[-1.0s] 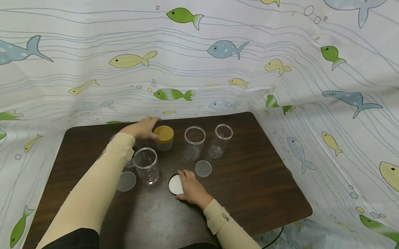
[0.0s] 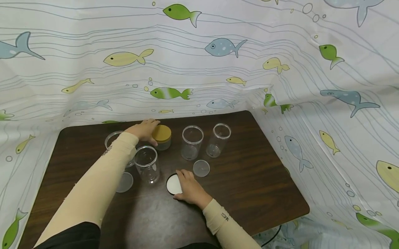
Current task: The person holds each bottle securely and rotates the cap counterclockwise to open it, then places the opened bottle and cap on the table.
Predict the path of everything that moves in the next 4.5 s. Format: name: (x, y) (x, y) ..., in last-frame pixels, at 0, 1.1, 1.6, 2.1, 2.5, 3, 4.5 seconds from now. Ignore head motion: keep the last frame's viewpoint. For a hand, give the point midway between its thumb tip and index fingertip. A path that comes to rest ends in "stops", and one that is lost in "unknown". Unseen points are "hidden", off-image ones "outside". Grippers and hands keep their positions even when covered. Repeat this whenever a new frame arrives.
short wide clear plastic jar: (163, 142) (163, 142) (162, 140) (161, 127) (151, 121) (127, 117) (124, 125)
mustard yellow screw lid: (161, 133) (162, 134) (161, 131) (158, 115) (148, 109) (120, 103) (120, 111)
left hand: (154, 132) (156, 135) (156, 133) (152, 114) (138, 106) (111, 102) (122, 119)

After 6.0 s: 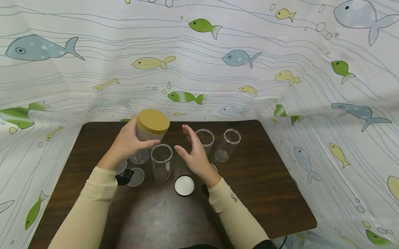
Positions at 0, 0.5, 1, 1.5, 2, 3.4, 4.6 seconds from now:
short wide clear plastic jar: (150, 131) (155, 138) (158, 143) (159, 148) (161, 144) (160, 147) (164, 156)
mustard yellow screw lid: (153, 121) (159, 129) (162, 133) (163, 138) (164, 134) (163, 136) (166, 144)
left hand: (148, 128) (154, 134) (157, 140) (157, 147) (156, 141) (158, 145) (162, 155)
right hand: (176, 134) (162, 130) (159, 132) (161, 136) (161, 133) (167, 135) (165, 141)

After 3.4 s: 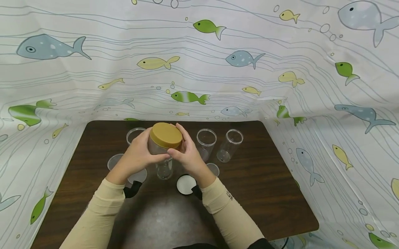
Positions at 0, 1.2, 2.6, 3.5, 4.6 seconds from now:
short wide clear plastic jar: (163, 145) (167, 155) (169, 157) (169, 149) (165, 157)
mustard yellow screw lid: (166, 135) (170, 143) (173, 146) (172, 139) (166, 144)
left hand: (162, 144) (165, 154) (168, 155) (162, 148) (163, 153)
right hand: (170, 134) (169, 140) (168, 142) (166, 138) (168, 142)

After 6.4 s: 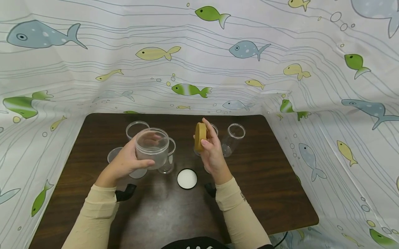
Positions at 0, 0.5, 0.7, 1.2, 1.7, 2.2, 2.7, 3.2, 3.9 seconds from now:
short wide clear plastic jar: (153, 148) (147, 147) (144, 147) (136, 153) (132, 159) (131, 164) (133, 170) (140, 175) (146, 177)
mustard yellow screw lid: (200, 137) (201, 141) (203, 143) (201, 147) (193, 152) (187, 157) (183, 158) stops
left hand: (152, 149) (147, 148) (143, 148) (135, 153) (130, 161) (127, 166) (129, 172) (136, 177) (141, 178)
right hand: (198, 128) (196, 137) (198, 139) (196, 146) (188, 152) (182, 156) (178, 158) stops

